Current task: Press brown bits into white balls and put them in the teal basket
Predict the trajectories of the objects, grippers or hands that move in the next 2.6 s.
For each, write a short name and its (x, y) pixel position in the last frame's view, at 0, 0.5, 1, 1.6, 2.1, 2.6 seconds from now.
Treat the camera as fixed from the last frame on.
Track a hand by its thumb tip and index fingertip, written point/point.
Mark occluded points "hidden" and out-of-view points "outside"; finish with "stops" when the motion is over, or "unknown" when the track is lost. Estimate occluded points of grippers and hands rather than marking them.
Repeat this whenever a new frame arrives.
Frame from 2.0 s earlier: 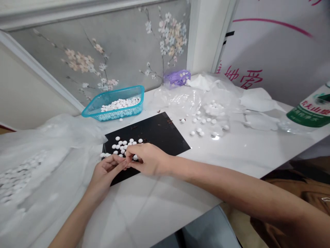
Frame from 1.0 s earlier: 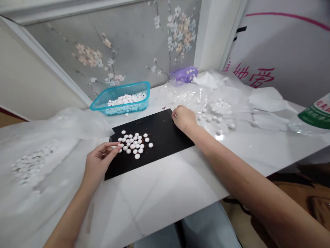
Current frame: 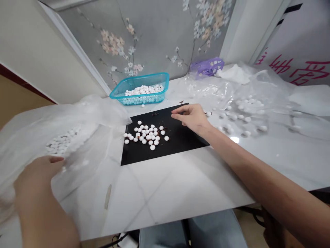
right hand: (172, 115)/(173, 114) (171, 117)/(170, 115) (170, 121)/(168, 114) (158, 132)/(156, 128) (156, 138)/(155, 132) (155, 143)/(148, 130)

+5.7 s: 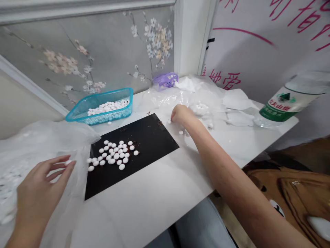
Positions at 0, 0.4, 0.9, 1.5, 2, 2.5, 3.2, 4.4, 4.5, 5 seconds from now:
white ball: hidden (100, 158) (115, 161) (117, 163) (118, 164) (117, 163) (113, 162) stops
left hand: (76, 164)/(69, 157) (98, 162)/(96, 158) (115, 165)/(112, 161) (117, 166)/(113, 165) (118, 166)/(113, 164) (117, 165)/(111, 165) (117, 167)/(110, 169) (114, 165)/(109, 164) (114, 165)/(109, 165) (111, 161)/(112, 156)
right hand: (176, 121)/(173, 118) (155, 120)/(151, 119) (124, 152)/(118, 149) (120, 158)/(116, 157) (120, 161)/(114, 159) (120, 169)/(109, 160) (119, 170)/(112, 163) (173, 122)/(169, 120) stops

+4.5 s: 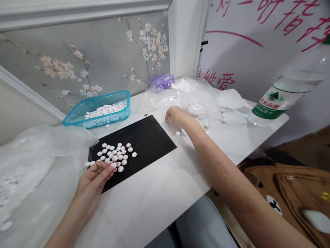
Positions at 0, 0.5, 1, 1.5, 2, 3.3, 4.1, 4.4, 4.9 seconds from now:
white ball: (107, 126) (107, 126) (107, 126) (107, 126) (107, 126) (107, 126) (107, 126) (107, 126) (111, 138)
left hand: (113, 168)/(108, 168) (110, 164)/(110, 159) (113, 164)/(113, 162) (109, 165)/(110, 162) (111, 165)/(106, 166) (126, 157)/(116, 138) (127, 155)/(119, 141) (111, 141)/(110, 136) (112, 126)/(111, 124)
right hand: (170, 122)/(167, 122) (170, 121)/(166, 122) (171, 121)/(166, 122) (169, 122)/(166, 122) (168, 121)/(165, 121) (166, 121)/(165, 121) (135, 142)/(133, 141) (135, 141)/(134, 146) (134, 139)/(133, 142)

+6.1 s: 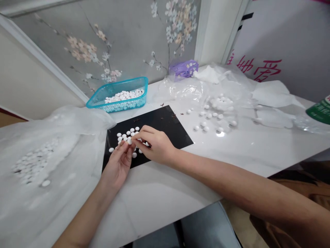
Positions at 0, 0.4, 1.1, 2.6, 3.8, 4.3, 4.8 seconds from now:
white ball: (129, 141) (127, 140) (120, 141) (131, 142) hidden hidden (127, 134)
left hand: (126, 145)/(125, 141) (123, 143)/(123, 139) (118, 144)/(119, 137) (127, 144)/(131, 139) unknown
right hand: (134, 141)/(133, 143) (135, 139)/(136, 140) (152, 135)/(145, 134) (133, 137)/(132, 139) (271, 130)/(262, 129) (235, 143)/(228, 139) (161, 176)/(155, 165)

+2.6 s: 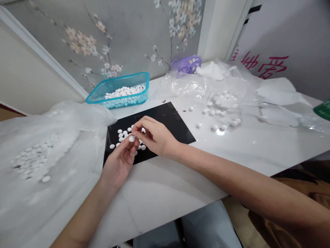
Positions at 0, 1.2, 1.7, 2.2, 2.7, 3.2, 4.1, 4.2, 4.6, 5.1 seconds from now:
white ball: (132, 138) hidden hidden (128, 130) (128, 132) (124, 130) (135, 139) (133, 138) stops
right hand: (135, 133)/(134, 135) (276, 127)/(266, 126) (239, 141)/(231, 137) (162, 173)/(156, 162) (200, 98)/(199, 96) (201, 118)/(199, 122) (133, 131)/(134, 131) (132, 135)/(132, 134) (132, 136)/(133, 135) (134, 136)/(134, 137)

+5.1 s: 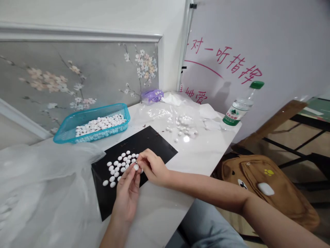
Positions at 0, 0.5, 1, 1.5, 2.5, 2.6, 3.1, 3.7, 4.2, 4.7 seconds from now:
handful of white balls: (123, 165) (123, 165) (123, 165) (123, 165) (123, 165) (123, 165) (125, 167) (113, 169) (120, 161) (127, 147)
left hand: (135, 171)/(133, 164) (133, 172)/(131, 165) (133, 172)/(131, 166) (133, 171)/(132, 166) (120, 167)/(122, 164) (114, 167)/(115, 164) (110, 166)/(112, 162) (112, 167)/(110, 163) stops
right hand: (139, 163)/(138, 164) (136, 173)/(135, 166) (136, 171)/(135, 167) (136, 172)/(134, 168) (136, 168)/(133, 165) (135, 168)/(133, 165) (126, 195)/(125, 155) (109, 180)/(111, 165) (113, 169)/(117, 163) (116, 141)/(121, 147)

